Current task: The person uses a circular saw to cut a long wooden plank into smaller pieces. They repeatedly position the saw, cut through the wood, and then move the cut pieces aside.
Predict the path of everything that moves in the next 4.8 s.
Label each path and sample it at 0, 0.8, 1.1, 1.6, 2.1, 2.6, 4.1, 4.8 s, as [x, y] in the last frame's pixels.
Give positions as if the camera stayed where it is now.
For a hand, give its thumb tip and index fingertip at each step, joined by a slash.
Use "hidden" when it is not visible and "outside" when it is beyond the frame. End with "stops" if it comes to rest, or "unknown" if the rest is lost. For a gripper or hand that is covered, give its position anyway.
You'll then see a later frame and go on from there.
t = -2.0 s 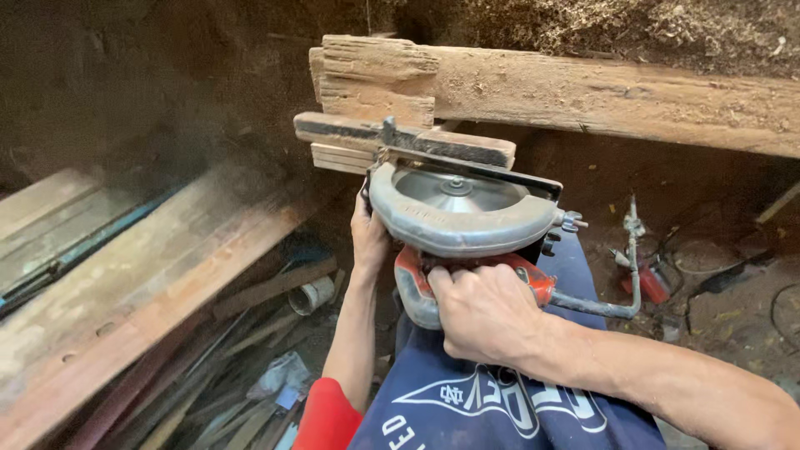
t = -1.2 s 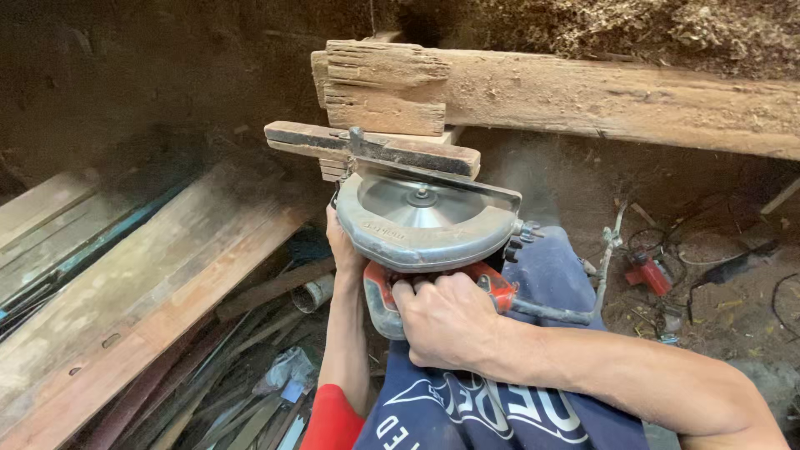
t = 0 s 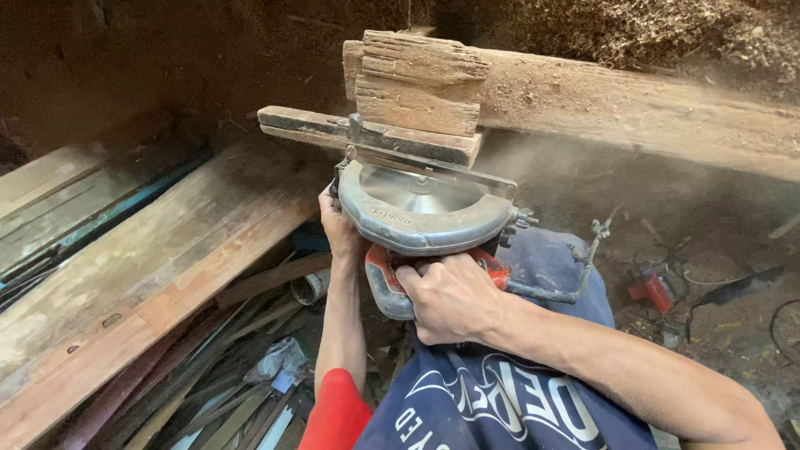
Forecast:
orange and grey circular saw: [422, 222] [409, 214] [402, 210] [404, 205] [747, 214] outside outside outside
pale wooden plank: [412, 150] [412, 150] [412, 150] [412, 150] [412, 150] [412, 150] [703, 264] [767, 245]
left hand: [355, 188]/[345, 178] [351, 190]/[339, 181] [344, 188]/[328, 179] [324, 195]/[307, 183] [569, 203]/[526, 169] [526, 218]/[502, 203] [523, 195]/[469, 156] [770, 336]/[689, 230]
right hand: [426, 309]/[417, 284] [408, 303]/[402, 281] [407, 307]/[400, 278] [446, 298]/[426, 276] outside/[799, 258] outside [785, 280]/outside [691, 138]/[655, 159]

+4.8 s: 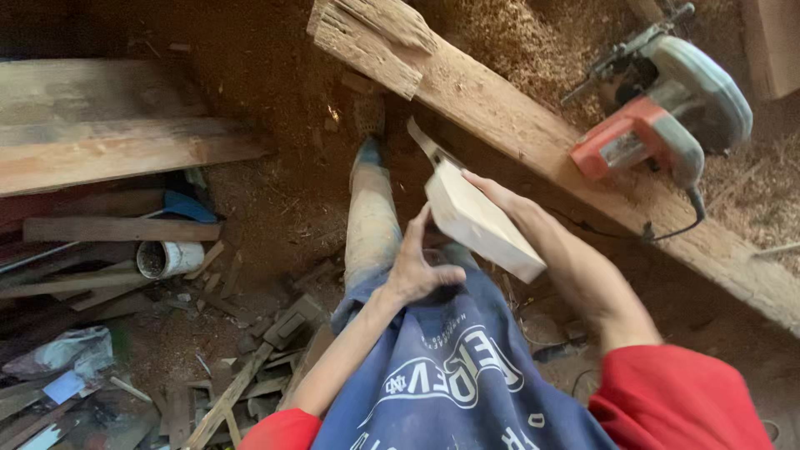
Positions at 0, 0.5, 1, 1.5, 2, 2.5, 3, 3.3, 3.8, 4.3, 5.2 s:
orange and grey circular saw: [669, 115] [669, 115] [669, 115] [669, 115] [669, 115] [624, 97] [490, 116] [421, 126] [409, 119] [392, 108] [377, 99]
pale wooden plank: [475, 219] [353, 92] [351, 85] [358, 93] [355, 91] outside stops
left hand: [462, 280]/[434, 202] [384, 104]/[349, 106] [338, 49]/[284, 46] [338, 64]/[313, 57] [339, 67]/[300, 68] [431, 183]/[418, 161] [338, 148]/[329, 139] [360, 116]/[341, 94] [343, 103]/[330, 77] [327, 96]/[330, 72] [313, 90]/[313, 81]
right hand: [463, 172]/[442, 186] [415, 108]/[395, 129] [466, 165]/[461, 172] [482, 174]/[478, 179] [656, 153]/[689, 131] [600, 149]/[613, 130] [489, 179]/[491, 143] [402, 175]/[398, 140] [398, 163]/[399, 143] [388, 160]/[377, 131] [341, 136]/[342, 117]

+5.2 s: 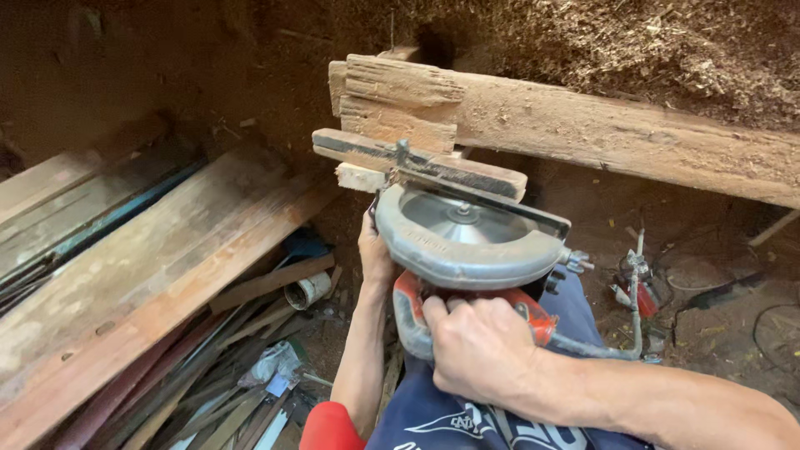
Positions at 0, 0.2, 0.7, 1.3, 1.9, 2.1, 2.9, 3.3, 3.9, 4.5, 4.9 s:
orange and grey circular saw: [468, 252] [460, 255] [442, 252] [422, 247] [407, 246] [402, 244] [385, 237] [376, 235] [330, 219] [513, 321] [585, 304]
left hand: [394, 213]/[390, 197] [390, 214]/[388, 198] [378, 213]/[365, 197] [362, 214]/[345, 197] [354, 211]/[340, 194] [346, 207]/[334, 193] [328, 201]/[325, 187] [321, 201]/[317, 189] [268, 194]/[277, 183] [316, 260]/[305, 236] [385, 254]/[377, 233]
right hand: [450, 347]/[443, 315] [441, 348]/[436, 319] [415, 345]/[413, 317] [386, 344]/[387, 316] [369, 341]/[371, 315] [365, 340]/[366, 315] [348, 333]/[350, 310] [341, 329]/[342, 307] [297, 315]/[297, 291] [518, 390]/[515, 338] [561, 363]/[576, 317]

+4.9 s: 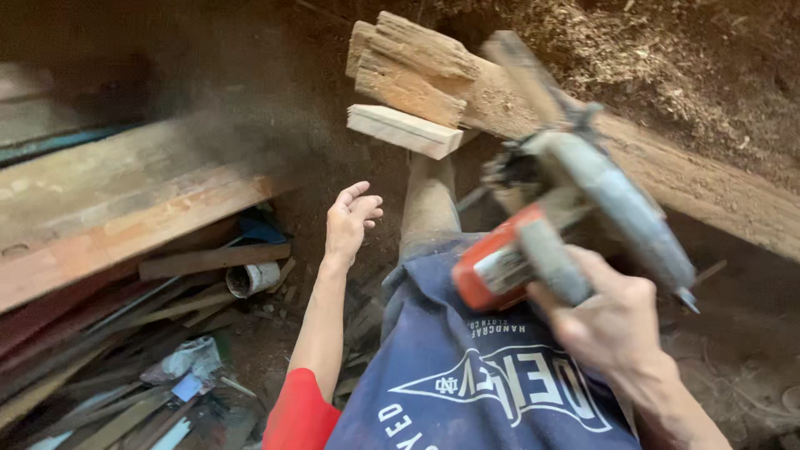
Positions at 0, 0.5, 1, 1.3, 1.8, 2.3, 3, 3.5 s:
orange and grey circular saw: [569, 219] [484, 224] [443, 215] [416, 207] [394, 197] [373, 189] [352, 184] [307, 173]
left hand: [372, 199]/[366, 184] [409, 182]/[398, 158] [375, 174]/[374, 160] [359, 171]/[357, 154] [340, 164]/[328, 149] [320, 161]/[307, 146] [307, 157]/[292, 145] [244, 144]/[229, 136]
right hand: [534, 288]/[554, 244] [468, 300]/[465, 270] [423, 291]/[423, 266] [389, 280]/[391, 257] [357, 267]/[361, 246] [332, 260]/[335, 236] [302, 246]/[309, 226] [273, 245]/[270, 221]

